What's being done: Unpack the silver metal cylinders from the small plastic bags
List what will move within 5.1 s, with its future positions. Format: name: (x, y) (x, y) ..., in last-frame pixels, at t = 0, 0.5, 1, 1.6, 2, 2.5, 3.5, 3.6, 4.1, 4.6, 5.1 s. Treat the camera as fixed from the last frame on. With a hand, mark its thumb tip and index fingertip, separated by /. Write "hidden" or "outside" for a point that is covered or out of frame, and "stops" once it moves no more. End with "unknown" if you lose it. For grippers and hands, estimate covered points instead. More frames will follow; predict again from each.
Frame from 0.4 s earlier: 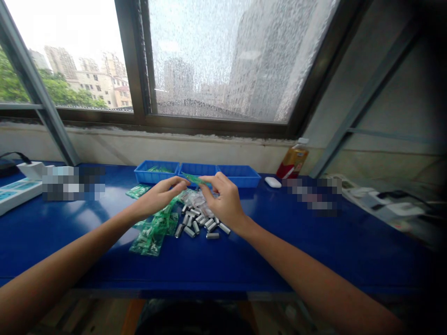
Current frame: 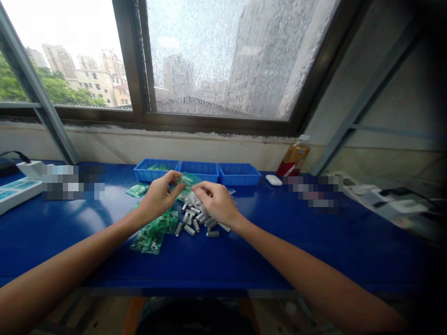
green plastic bag: (186, 181) (188, 184) (194, 185) (191, 177) (194, 177) (171, 163) (159, 167) stops
small clear plastic bag: hidden hidden hidden hidden hidden hidden (193, 198) (192, 194) (197, 180) (191, 180) (208, 171)
left hand: (185, 185)/(183, 181) (180, 176)/(189, 193) (185, 187)/(192, 184) (183, 183)/(184, 186) (189, 189)/(192, 186) (169, 164)/(169, 168) (188, 201)/(189, 199) (186, 191)/(186, 193) (191, 191)/(193, 190) (188, 183)/(188, 189) (194, 199)/(199, 188)
right hand: (195, 187)/(192, 196) (197, 187)/(193, 182) (200, 176)/(201, 196) (201, 190)/(189, 185) (200, 181)/(199, 188) (194, 193)/(189, 186) (191, 205)/(193, 199) (191, 199)/(194, 194) (201, 182)/(198, 187) (197, 192)/(191, 186) (214, 174)/(212, 179)

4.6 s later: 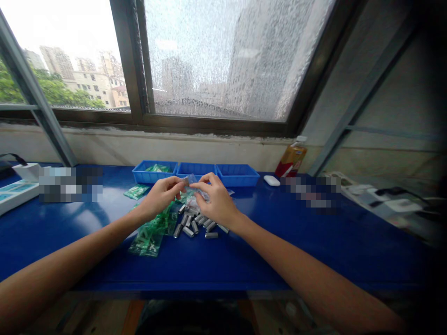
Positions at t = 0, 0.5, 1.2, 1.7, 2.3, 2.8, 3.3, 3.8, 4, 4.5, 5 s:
small clear plastic bag: (189, 181) (207, 172) (192, 191) (191, 184) (232, 157) hidden hidden hidden hidden hidden hidden
small clear plastic bag: hidden hidden hidden hidden hidden hidden (194, 193) (187, 181) (192, 179) (190, 184) (197, 189)
left hand: (186, 184)/(186, 191) (192, 200)/(197, 189) (185, 194)/(191, 197) (187, 182)/(186, 194) (194, 201)/(197, 193) (190, 197)/(188, 199) (186, 200)/(188, 201) (179, 177)/(178, 179) (183, 182)/(184, 183) (184, 178)/(188, 191) (191, 193)/(195, 192)
right hand: (196, 193)/(190, 187) (213, 175)/(210, 180) (191, 190)/(190, 195) (197, 193)/(188, 190) (230, 162)/(229, 165) (197, 197)/(198, 190) (203, 199)/(198, 199) (200, 177)/(197, 199) (201, 175)/(196, 191) (200, 188)/(195, 189) (199, 179)/(202, 192)

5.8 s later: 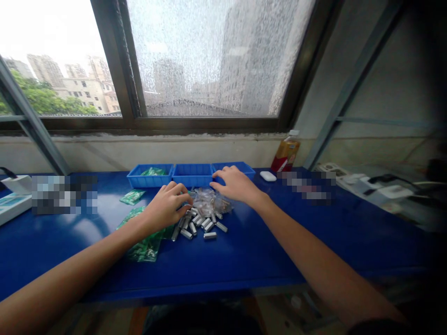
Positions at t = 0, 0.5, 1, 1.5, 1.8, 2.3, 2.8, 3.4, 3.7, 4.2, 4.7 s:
small clear plastic bag: hidden (192, 185) (184, 188) (191, 187) (214, 164) hidden hidden hidden hidden hidden hidden
small clear plastic bag: hidden hidden hidden hidden hidden hidden (194, 196) (194, 196) (195, 187) (188, 194) (190, 193)
left hand: (189, 206)/(191, 205) (180, 188)/(181, 186) (182, 182)/(187, 199) (186, 194)/(189, 194) (190, 202)/(195, 192) (196, 202)/(195, 203) (191, 200)/(194, 203) (191, 202)/(193, 204) (189, 190)/(189, 202) (187, 189)/(182, 197) (191, 201)/(189, 202)
right hand: (212, 183)/(213, 177) (198, 174)/(195, 197) (195, 188)/(188, 188) (193, 179)/(191, 197) (221, 163)/(217, 166) (208, 183)/(207, 180) (203, 209)/(200, 209) (206, 209)/(198, 206) (202, 183)/(199, 172) (194, 202)/(189, 189) (196, 199)/(193, 189)

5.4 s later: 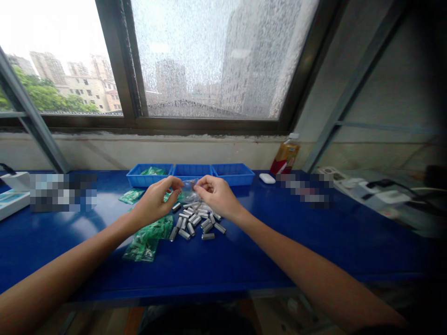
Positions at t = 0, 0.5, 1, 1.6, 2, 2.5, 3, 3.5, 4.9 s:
small clear plastic bag: (189, 187) (186, 181) (193, 185) (285, 135) (278, 137) hidden hidden hidden hidden
small clear plastic bag: hidden hidden hidden hidden hidden hidden (194, 185) (184, 184) (206, 175)
left hand: (180, 192)/(183, 190) (180, 185)/(178, 195) (179, 195)/(187, 193) (183, 204)/(185, 202) (182, 200)/(182, 201) (175, 183)/(173, 185) (183, 193)/(184, 195) (179, 187)/(180, 190) (181, 193)/(183, 193)
right hand: (195, 188)/(197, 191) (192, 193)/(185, 194) (198, 180)/(196, 190) (289, 140)/(283, 140) (270, 145)/(270, 143) (203, 175)/(205, 195) (196, 185)/(195, 186) (192, 203)/(186, 202) (214, 168)/(214, 172)

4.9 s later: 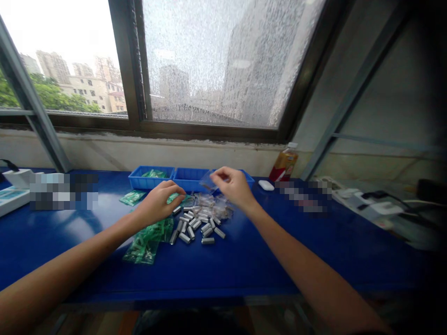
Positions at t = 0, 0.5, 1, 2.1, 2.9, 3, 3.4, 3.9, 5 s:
small clear plastic bag: (208, 181) (226, 178) hidden hidden hidden hidden hidden hidden hidden
small clear plastic bag: hidden hidden (194, 194) (187, 193) (192, 189) (186, 189) (185, 192) (199, 192) hidden
left hand: (183, 197)/(185, 197) (185, 207)/(187, 205) (186, 193)/(185, 195) (187, 191)/(189, 204) (189, 195)/(193, 200) (183, 186)/(189, 198) (184, 188)/(182, 195) (187, 201)/(195, 191) (189, 205)/(187, 205)
right hand: (216, 174)/(216, 178) (242, 171)/(243, 171) (203, 189)/(205, 194) (194, 195)/(189, 194) (196, 192)/(192, 194) (196, 195)/(189, 193) (195, 200)/(188, 199) (203, 185)/(204, 186) (195, 205)/(196, 198)

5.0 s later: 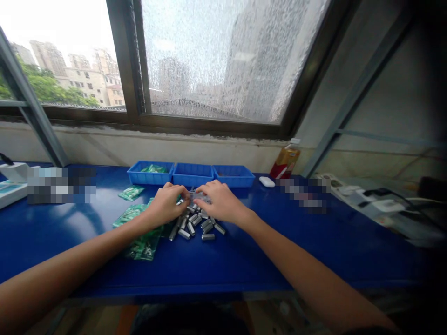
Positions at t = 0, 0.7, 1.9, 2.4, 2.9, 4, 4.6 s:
small clear plastic bag: (193, 196) (193, 198) (197, 193) (184, 191) (186, 190) (189, 195) (250, 149)
left hand: (190, 201)/(188, 200) (184, 195)/(192, 195) (190, 199)/(196, 197) (183, 181)/(189, 207) (183, 184)/(187, 182) (186, 193)/(184, 198) (177, 192)/(176, 197)
right hand: (196, 200)/(197, 193) (195, 197)/(199, 200) (199, 180)/(195, 198) (192, 196)/(185, 194) (189, 198)/(192, 201) (192, 197)/(193, 202) (249, 153)/(247, 157)

